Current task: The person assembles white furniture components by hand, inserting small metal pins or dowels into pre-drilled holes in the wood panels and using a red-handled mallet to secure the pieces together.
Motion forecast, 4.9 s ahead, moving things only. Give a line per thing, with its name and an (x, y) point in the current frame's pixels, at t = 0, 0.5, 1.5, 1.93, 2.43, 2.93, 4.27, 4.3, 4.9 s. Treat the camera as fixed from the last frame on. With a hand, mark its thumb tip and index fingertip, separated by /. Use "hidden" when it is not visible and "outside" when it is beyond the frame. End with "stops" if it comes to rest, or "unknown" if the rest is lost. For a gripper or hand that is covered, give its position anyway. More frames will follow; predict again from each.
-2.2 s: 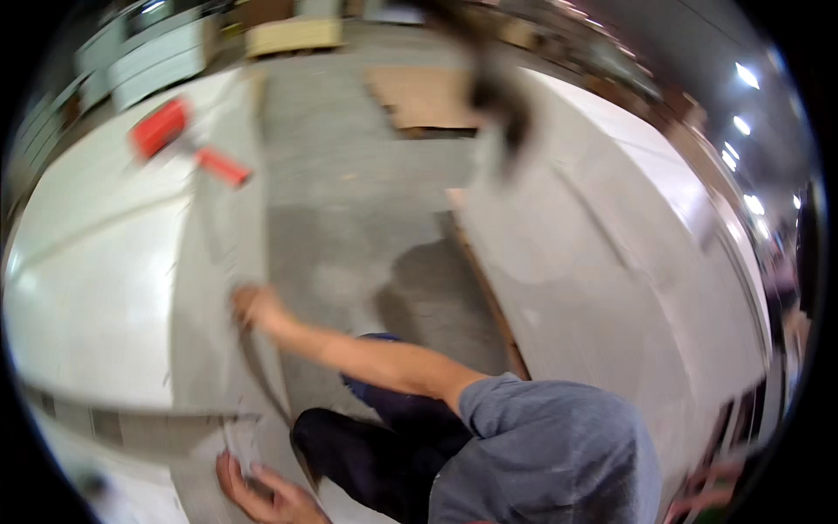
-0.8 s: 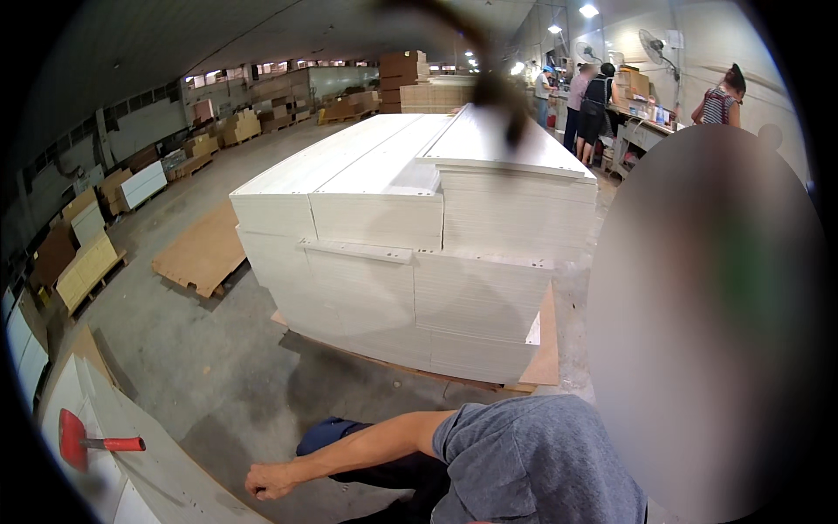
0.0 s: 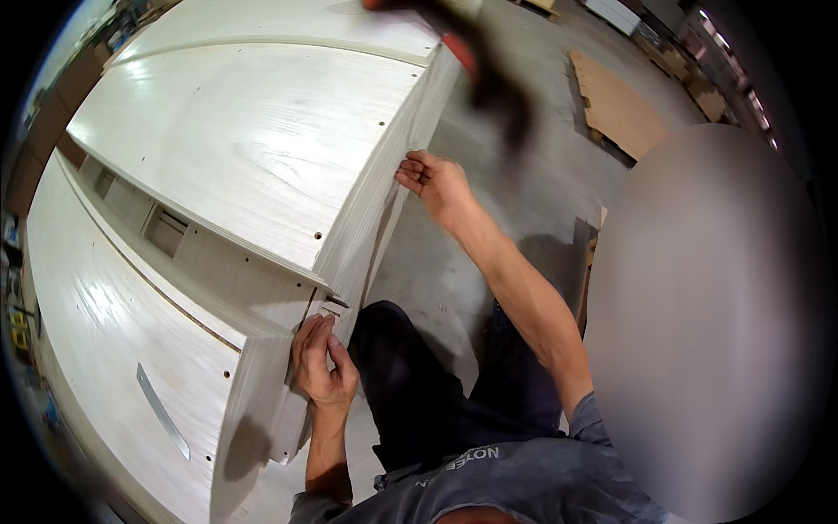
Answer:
stack of white wood panels: (262, 151) (284, 155) (254, 143) (269, 137) (259, 159) (251, 162) (219, 139) (221, 142) (310, 179)
left hand: (328, 338)/(329, 325) (320, 340)/(315, 327) (328, 298)/(330, 286) (334, 298)/(323, 280) (322, 332)/(316, 308) (337, 333)/(301, 329) (333, 301)/(315, 300) (337, 305)/(316, 303) (448, 365)/(425, 360)
right hand: (421, 152)/(410, 158) (414, 144)/(405, 145) (399, 162)/(399, 157) (402, 161)/(411, 160) (403, 179)/(398, 176) (403, 165)/(381, 159) (399, 146)/(388, 159) (402, 150)/(390, 163) (493, 194)/(471, 206)

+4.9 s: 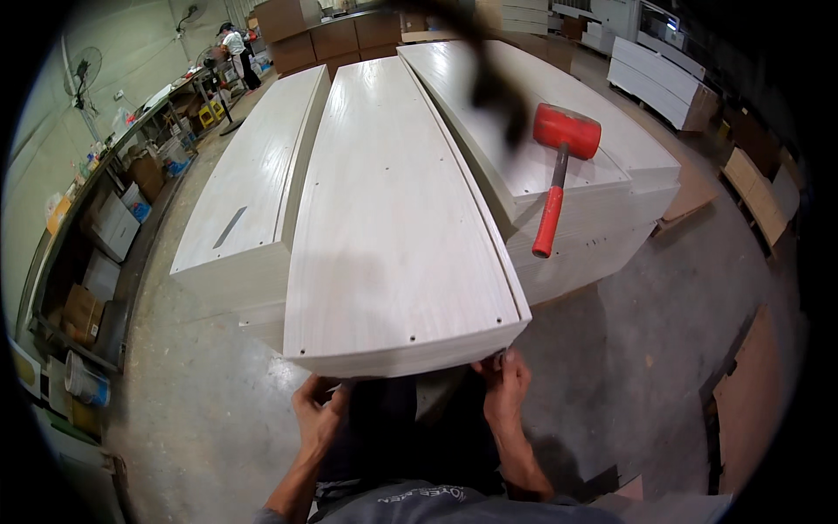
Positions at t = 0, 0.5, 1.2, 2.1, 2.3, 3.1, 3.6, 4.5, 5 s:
stack of white wood panels: (393, 223) (388, 256) (394, 268) (369, 283) (363, 286) (377, 263) (395, 266) (398, 267) (408, 264)
left hand: (343, 388)/(343, 374) (348, 398)/(337, 383) (302, 366)/(268, 316) (320, 351)/(286, 316) (321, 351)/(290, 315) (327, 350)/(301, 321) (320, 354)/(312, 330) (360, 384)/(335, 358) (358, 390)/(342, 371)
right hand: (511, 350)/(492, 346) (500, 375)/(512, 329) (528, 331)/(529, 304) (542, 313)/(537, 283) (544, 310)/(538, 279) (531, 312)/(530, 296) (522, 321)/(522, 295) (521, 335)/(514, 329) (522, 344)/(525, 325)

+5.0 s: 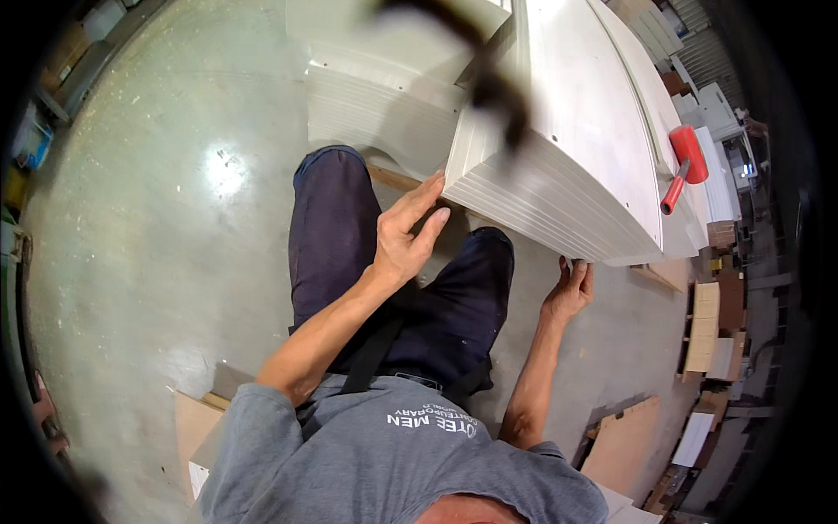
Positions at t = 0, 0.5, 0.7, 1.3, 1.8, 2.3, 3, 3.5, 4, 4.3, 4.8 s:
stack of white wood panels: (570, 131) (578, 144) (555, 120) (563, 115) (584, 128) (569, 115) (565, 108) (559, 100) (580, 119) stops
left hand: (443, 213)/(441, 180) (446, 205)/(444, 173) (434, 196)/(433, 164) (401, 172)/(393, 166) (437, 192)/(418, 183) (415, 182)/(398, 176) (413, 183)/(395, 180) (418, 201)/(421, 190) outside outside outside
right hand: (585, 263)/(585, 249) (580, 266)/(582, 256) (568, 257)/(571, 245) (551, 257)/(563, 239) (553, 254)/(570, 245) (556, 256)/(577, 248) (563, 258)/(573, 249) (596, 269)/(589, 261) (597, 277)/(589, 267) (600, 285)/(593, 275) (596, 279)/(589, 269)

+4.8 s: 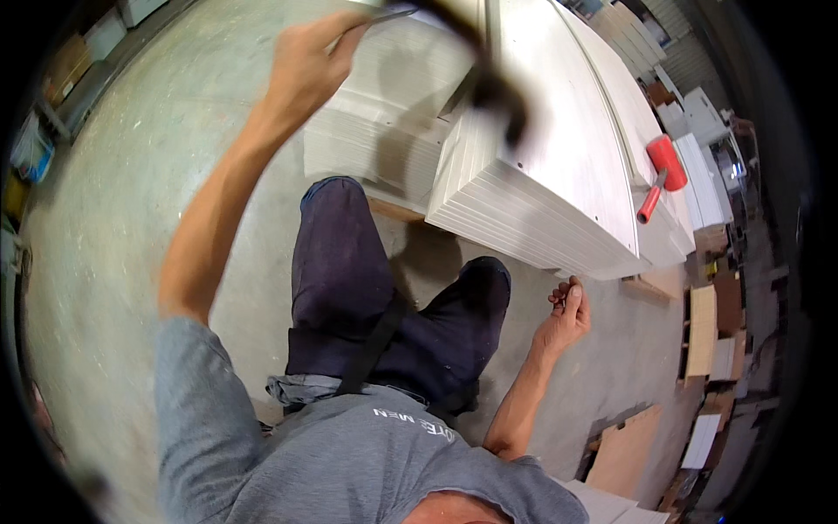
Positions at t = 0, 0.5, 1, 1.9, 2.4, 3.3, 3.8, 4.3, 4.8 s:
thin metal utility blade: (388, 16) (432, 237) (488, 276) (556, 293) (598, 285) (617, 254) (598, 257) (619, 252) (586, 261)
left hand: (359, 33)/(365, 22) (410, 253)/(416, 241) (457, 259)/(474, 288) (540, 291)/(531, 300) (587, 284)/(576, 302) (606, 254)/(598, 271) (589, 254)/(580, 271) (606, 249)/(598, 269) (575, 253)/(566, 272)
right hand: (577, 289)/(570, 279) (497, 279)/(486, 256) (515, 276)/(497, 267) (573, 299)/(551, 302) (615, 278)/(592, 295) (625, 246)/(606, 257) (610, 252)/(587, 258) (632, 246)/(610, 250) (602, 252)/(580, 260)

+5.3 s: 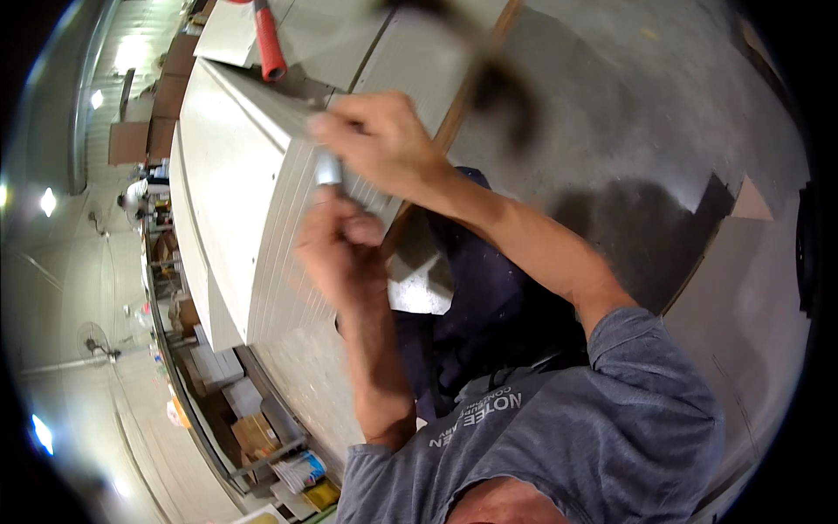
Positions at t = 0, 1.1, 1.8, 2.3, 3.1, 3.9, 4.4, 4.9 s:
thin metal utility blade: (327, 168) (321, 158) (428, 194) (301, 157) (438, 199) (324, 152) (361, 156) (403, 173)
left hand: (327, 193)/(354, 210) (327, 188)/(345, 208) (420, 215)/(430, 229) (303, 189)/(330, 210) (428, 213)/(439, 224) (329, 181)/(368, 193) (365, 180)/(395, 196) (402, 186)/(422, 200)
right hand: (333, 124)/(358, 152) (330, 116)/(362, 138) (427, 166)/(437, 189) (312, 112)/(356, 136) (437, 172)/(452, 194) (308, 112)/(345, 136) (346, 126)/(378, 142) (384, 141)/(402, 155)

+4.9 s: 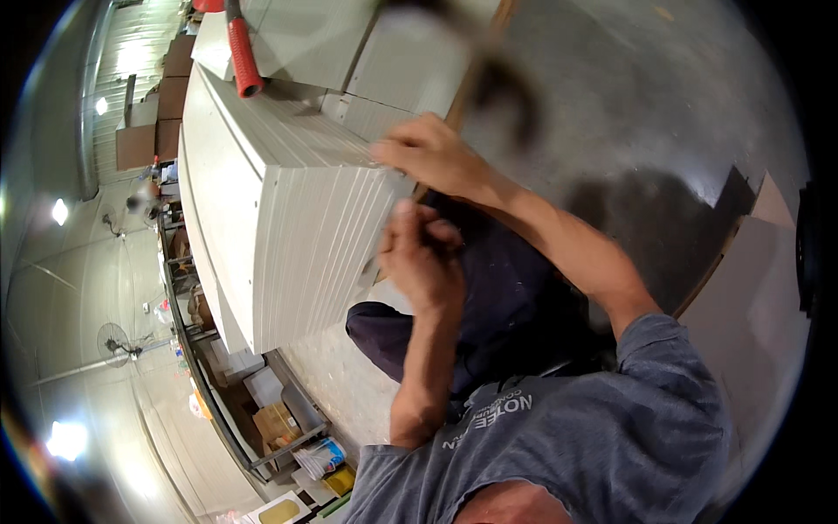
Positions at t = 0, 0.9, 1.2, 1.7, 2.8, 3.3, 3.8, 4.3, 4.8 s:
stack of white wood panels: (249, 196) (249, 196) (249, 196) (237, 213) (247, 204) (248, 193) (257, 188) (253, 199) (250, 198)
thin metal utility blade: (399, 186) (436, 260) (309, 391) (239, 363) (254, 360) (262, 362) stops
left hand: (398, 201)/(420, 215) (433, 289)/(449, 305) (329, 395)/(349, 385) (258, 366)/(261, 342) (273, 364)/(276, 341) (281, 365)/(283, 342) (283, 366)/(284, 341) (281, 373)/(284, 347) (280, 372)/(286, 350)
right hand: (376, 153)/(398, 165) (441, 186)/(447, 173) (409, 201)/(397, 164) (314, 145)/(275, 124) (363, 171)/(340, 136) (385, 163)/(373, 137) (411, 160)/(395, 149) (398, 196)/(385, 165) (370, 208)/(352, 164)

